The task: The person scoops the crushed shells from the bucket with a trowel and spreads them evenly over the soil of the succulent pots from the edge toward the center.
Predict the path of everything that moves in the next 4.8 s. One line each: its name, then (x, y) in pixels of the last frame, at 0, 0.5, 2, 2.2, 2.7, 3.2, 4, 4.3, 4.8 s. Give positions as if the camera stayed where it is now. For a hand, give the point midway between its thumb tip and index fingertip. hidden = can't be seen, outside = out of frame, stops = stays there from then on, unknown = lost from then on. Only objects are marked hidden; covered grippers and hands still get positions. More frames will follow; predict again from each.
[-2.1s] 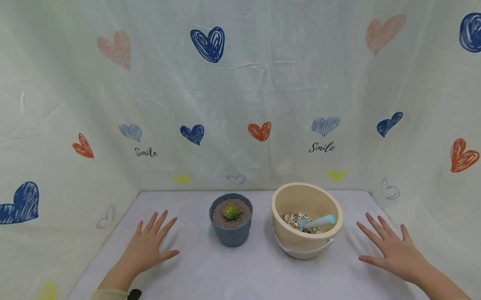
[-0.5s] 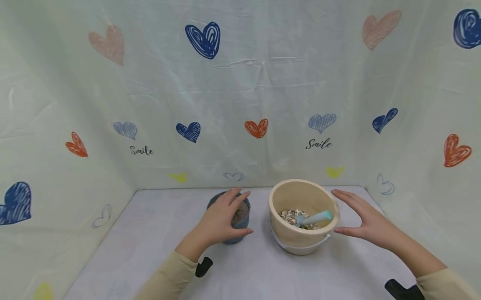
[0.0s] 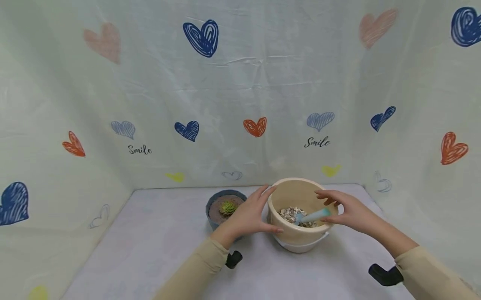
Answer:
light blue trowel: (309, 218) (308, 218) (304, 208) (304, 208) (305, 208) (303, 208) (301, 210) stops
left hand: (277, 209) (288, 206) unknown

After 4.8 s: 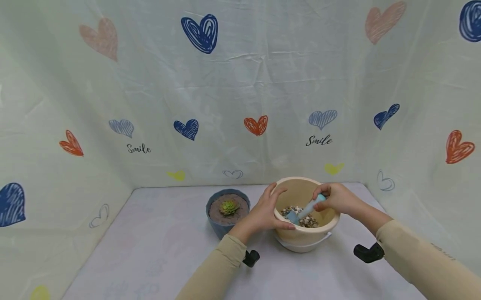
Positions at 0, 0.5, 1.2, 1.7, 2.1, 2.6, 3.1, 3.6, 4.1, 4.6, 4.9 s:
light blue trowel: (304, 212) (308, 211) (311, 209) (313, 208) (315, 207) (314, 203) (294, 198) (275, 196) (261, 199) (251, 201) (248, 202)
right hand: (312, 206) (321, 204) (329, 205) (334, 207) (340, 208) (343, 205) (323, 197) (300, 194) (282, 195) (271, 195) (267, 196)

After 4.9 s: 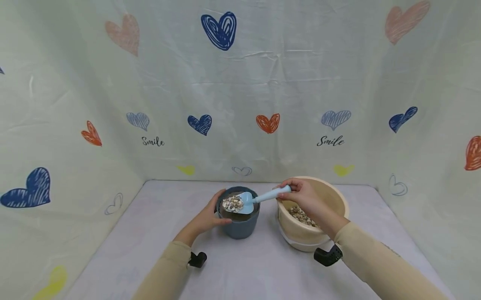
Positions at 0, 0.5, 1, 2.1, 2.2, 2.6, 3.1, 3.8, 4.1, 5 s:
light blue trowel: (257, 199) (256, 202) (251, 205) (248, 203) (248, 203) (248, 204) (249, 203) (249, 204) (250, 202) (248, 197)
left hand: (226, 206) (228, 209) (228, 212) (228, 215) (228, 216) (224, 215) (225, 212) (228, 208) stops
right hand: (277, 194) (274, 194) (268, 195) (260, 185) (259, 185) (258, 185) (261, 187) (261, 185) (261, 184) (258, 178)

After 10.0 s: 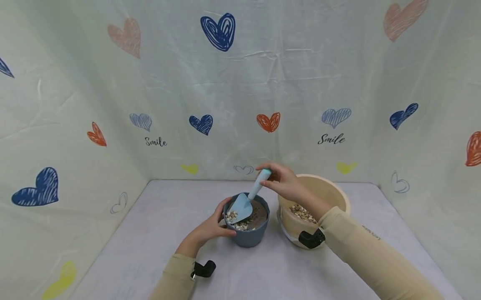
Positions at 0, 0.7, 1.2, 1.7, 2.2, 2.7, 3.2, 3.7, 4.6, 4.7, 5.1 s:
light blue trowel: (249, 197) (248, 197) (246, 195) (246, 194) (249, 190) (272, 185) (305, 183) (319, 183) (330, 197) stops
left hand: (232, 216) (233, 211) (233, 211) (233, 213) (232, 214) (234, 209) (257, 198) (293, 202) (301, 200) unknown
right hand: (256, 177) (255, 176) (253, 174) (251, 173) (257, 171) (288, 166) (327, 165) (348, 174) (343, 191) (342, 192) (336, 194)

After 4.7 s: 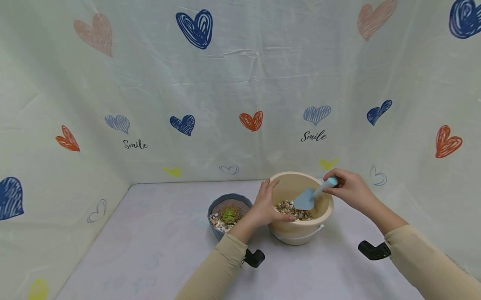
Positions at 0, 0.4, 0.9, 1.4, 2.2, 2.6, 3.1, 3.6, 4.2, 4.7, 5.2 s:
light blue trowel: (314, 193) (313, 196) (305, 198) (301, 197) (293, 203) (294, 206) (296, 204) (301, 202) (306, 199) (308, 198) (310, 195)
right hand: (324, 188) (318, 190) (313, 196) (310, 193) (303, 199) (304, 200) (304, 196) (314, 192) (324, 190) (330, 190) (334, 188)

